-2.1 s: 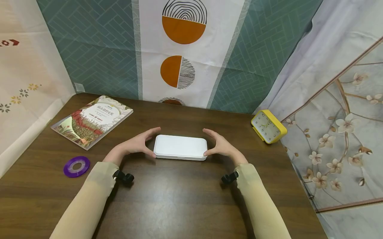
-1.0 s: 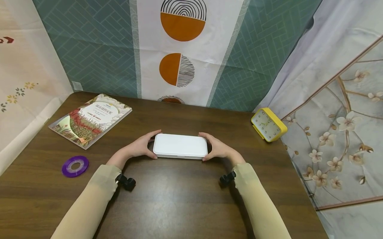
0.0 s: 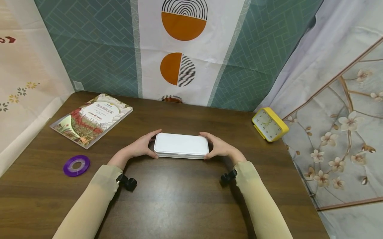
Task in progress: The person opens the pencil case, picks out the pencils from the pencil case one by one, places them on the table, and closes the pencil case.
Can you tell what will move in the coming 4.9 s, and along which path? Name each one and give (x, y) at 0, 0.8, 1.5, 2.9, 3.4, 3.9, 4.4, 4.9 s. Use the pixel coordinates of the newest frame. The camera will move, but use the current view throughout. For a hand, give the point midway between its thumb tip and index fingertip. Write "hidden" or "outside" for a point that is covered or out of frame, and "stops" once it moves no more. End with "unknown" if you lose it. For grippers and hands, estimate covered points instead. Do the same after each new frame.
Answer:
white pencil case: (181, 146) (181, 145) (181, 144) (182, 137) stops
right hand: (200, 145) (204, 146) (205, 136) (204, 124) (202, 125) (203, 124) (208, 118) (199, 120)

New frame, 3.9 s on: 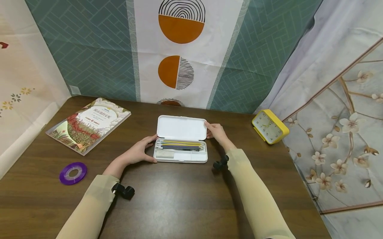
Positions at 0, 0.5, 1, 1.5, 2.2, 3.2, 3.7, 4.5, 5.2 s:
dark green pencil: (180, 147) (180, 147) (180, 147) (180, 147) (180, 147) (179, 147) (179, 147) (179, 147) (184, 132)
right hand: (202, 127) (207, 121) (199, 124) (185, 142) (183, 148) (182, 148) (182, 149) (184, 148) (191, 135)

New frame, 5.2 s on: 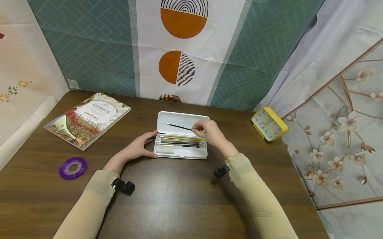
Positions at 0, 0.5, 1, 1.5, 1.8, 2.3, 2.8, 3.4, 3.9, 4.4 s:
dark green pencil: (184, 128) (213, 114) (215, 125) (215, 135) (215, 138) (215, 140) stops
right hand: (192, 131) (217, 120) (218, 130) (214, 136) (212, 137) (211, 139) (213, 134) (193, 132) (184, 142) (182, 143)

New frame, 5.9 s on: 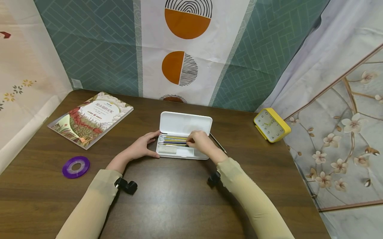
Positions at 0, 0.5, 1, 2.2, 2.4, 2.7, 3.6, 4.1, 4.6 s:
dark blue pencil: (182, 143) (182, 142) (182, 141) (217, 113) (218, 121) (216, 130) (218, 139) stops
right hand: (186, 143) (186, 142) (186, 142) (220, 119) (219, 125) (217, 131) (215, 136) (215, 136) (216, 130)

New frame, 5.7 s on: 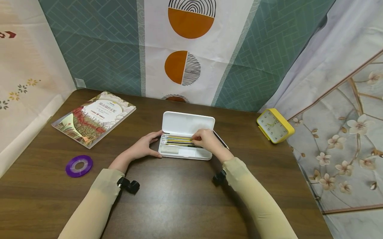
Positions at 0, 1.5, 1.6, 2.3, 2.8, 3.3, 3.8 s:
yellow pencil: (184, 141) (184, 141) (184, 141) (185, 141) (185, 140) (186, 134) (208, 116)
right hand: (190, 141) (192, 142) (192, 142) (190, 142) (191, 142) (195, 136) (214, 122)

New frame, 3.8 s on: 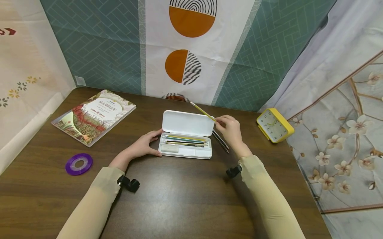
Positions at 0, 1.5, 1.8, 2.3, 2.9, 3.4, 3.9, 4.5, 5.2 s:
yellow pencil: (208, 116) (221, 135) (221, 135) stops
right hand: (214, 121) (220, 135) (220, 136) (220, 136) (221, 135) (217, 119) (196, 119) (185, 133) (186, 140)

